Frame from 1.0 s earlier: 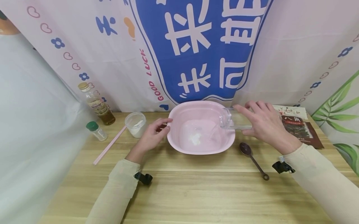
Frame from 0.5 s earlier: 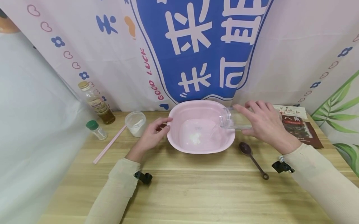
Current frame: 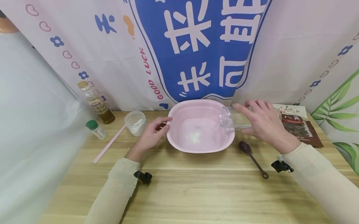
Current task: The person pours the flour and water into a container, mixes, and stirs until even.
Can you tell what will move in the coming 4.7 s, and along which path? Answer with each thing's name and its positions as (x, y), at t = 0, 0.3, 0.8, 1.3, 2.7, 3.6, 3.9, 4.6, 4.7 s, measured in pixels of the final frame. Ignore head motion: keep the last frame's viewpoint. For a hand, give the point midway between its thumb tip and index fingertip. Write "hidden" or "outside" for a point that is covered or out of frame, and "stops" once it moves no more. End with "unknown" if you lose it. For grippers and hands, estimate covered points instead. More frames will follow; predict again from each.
clear plastic water carafe: (241, 118) (242, 118) (242, 117) (247, 114) (267, 111) stops
right hand: (232, 119) (232, 118) (233, 118) (239, 116) (262, 106) (266, 108) (272, 112) (256, 153) (254, 159)

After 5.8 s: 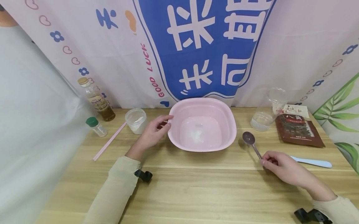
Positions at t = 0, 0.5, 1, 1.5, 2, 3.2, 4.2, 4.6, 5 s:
dark brown spoon: (255, 149) (257, 129) (236, 121) (226, 122) (225, 125) (226, 126) (224, 118) (216, 123) (208, 130)
right hand: (255, 163) (256, 143) (241, 129) (232, 122) (228, 119) (227, 121) (222, 116) (216, 122) (209, 127)

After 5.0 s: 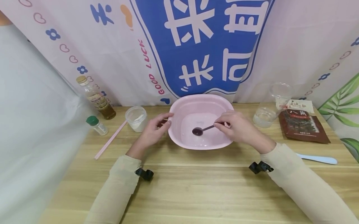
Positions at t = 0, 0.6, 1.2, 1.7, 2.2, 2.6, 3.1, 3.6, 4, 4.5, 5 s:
dark brown spoon: (209, 128) (213, 124) (213, 123) (211, 126) (207, 129) (214, 121) (208, 128) (213, 124) (219, 120) (209, 130) (208, 127)
right hand: (210, 125) (212, 123) (212, 123) (211, 125) (207, 127) (213, 120) (209, 126) (214, 122) (217, 121) (209, 129) (209, 126)

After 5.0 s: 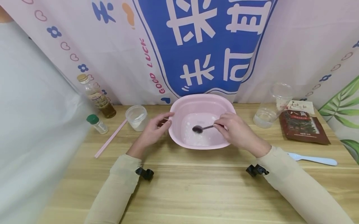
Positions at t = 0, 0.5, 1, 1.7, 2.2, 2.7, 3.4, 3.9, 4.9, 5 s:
dark brown spoon: (209, 127) (214, 122) (215, 123) (208, 129) (214, 129) (211, 129) (211, 120) (205, 126) (216, 121) (217, 122)

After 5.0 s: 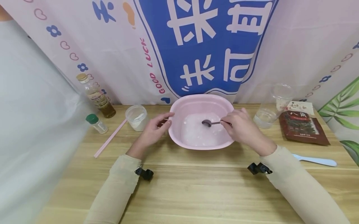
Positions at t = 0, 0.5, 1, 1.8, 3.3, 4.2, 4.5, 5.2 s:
dark brown spoon: (217, 123) (211, 135) (212, 129) (204, 134) (205, 133) (215, 122) (217, 122) (202, 133)
right hand: (215, 123) (213, 134) (213, 129) (206, 132) (205, 136) (216, 123) (217, 123) (204, 131)

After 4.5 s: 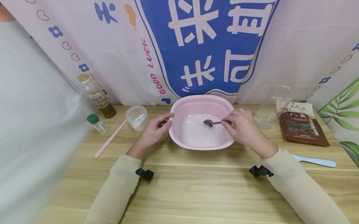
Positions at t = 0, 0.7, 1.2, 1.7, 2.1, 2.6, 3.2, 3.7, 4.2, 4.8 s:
dark brown spoon: (218, 123) (202, 134) (211, 125) (206, 129) (211, 124) (202, 126) (208, 124) (212, 123) (202, 129) (197, 129)
right hand: (217, 123) (204, 132) (212, 125) (209, 128) (213, 124) (204, 125) (207, 125) (211, 124) (202, 129) (197, 128)

